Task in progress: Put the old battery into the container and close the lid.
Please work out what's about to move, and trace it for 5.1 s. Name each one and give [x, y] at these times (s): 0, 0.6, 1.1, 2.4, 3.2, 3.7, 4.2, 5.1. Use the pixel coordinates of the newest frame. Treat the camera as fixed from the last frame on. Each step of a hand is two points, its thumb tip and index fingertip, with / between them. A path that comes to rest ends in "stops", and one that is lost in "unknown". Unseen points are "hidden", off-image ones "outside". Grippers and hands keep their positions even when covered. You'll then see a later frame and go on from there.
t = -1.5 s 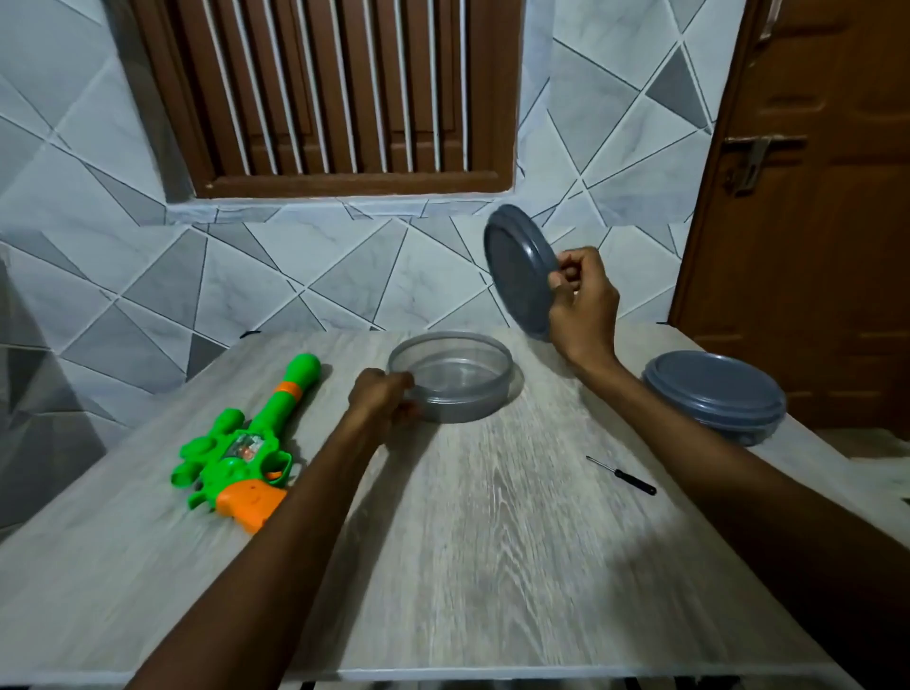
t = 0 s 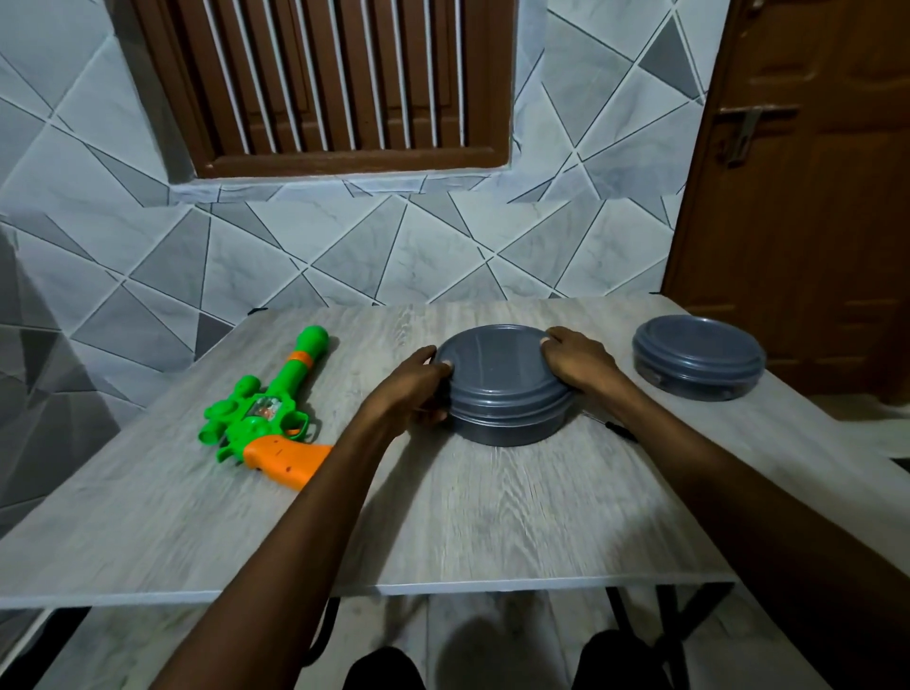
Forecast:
large translucent round container: [506, 420] [503, 423] [504, 422] [506, 415] [483, 395] [458, 292] [485, 268] [548, 288]
large gray round lid: [502, 364] [499, 367] [499, 367] [504, 358] [484, 336] [457, 250] [486, 247] [551, 278]
small black-handled screwdriver: [619, 430] [619, 430] [619, 430] [619, 430] [600, 401] [546, 300] [601, 274] [755, 295]
left hand: [456, 362]/[442, 350] [483, 386]/[443, 353] [483, 383]/[443, 352] [466, 367]/[456, 366] [447, 338]/[442, 340] [427, 246]/[433, 248] [449, 235]/[457, 245] [515, 260]/[516, 274]
right hand: [548, 336]/[544, 334] [548, 343]/[544, 344] [549, 342]/[549, 341] [545, 349]/[559, 358] [608, 403]/[609, 403] [554, 292]/[539, 274] [588, 268]/[572, 266] [693, 292]/[732, 308]

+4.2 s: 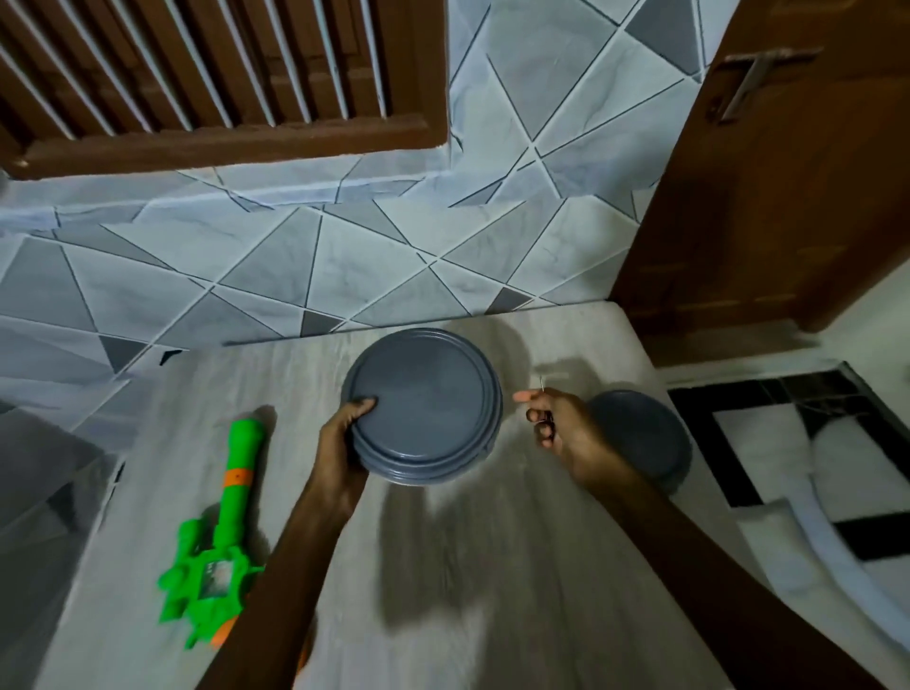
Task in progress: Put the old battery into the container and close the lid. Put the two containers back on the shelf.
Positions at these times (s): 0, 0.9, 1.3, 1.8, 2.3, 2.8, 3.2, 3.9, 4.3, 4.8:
large translucent round container: [422, 434] [490, 449] [539, 437] [669, 450] [762, 559] outside outside hidden hidden hidden
large gray round lid: [422, 398] [494, 429] [541, 417] [658, 420] [742, 524] outside outside hidden hidden hidden
smaller gray lidded container: [643, 437] [624, 438] [627, 445] [715, 449] [813, 438] outside outside hidden hidden hidden
small black-handled screwdriver: [546, 413] [692, 432] [712, 444] [840, 427] hidden hidden hidden hidden hidden hidden
left hand: [378, 404]/[389, 386] [455, 419]/[458, 403] [506, 407]/[505, 398] [635, 437]/[623, 424] [738, 561]/[695, 541] outside outside unknown
right hand: [533, 405]/[517, 401] [635, 429]/[669, 433] [668, 438]/[686, 453] [800, 430]/[813, 442] outside outside outside unknown

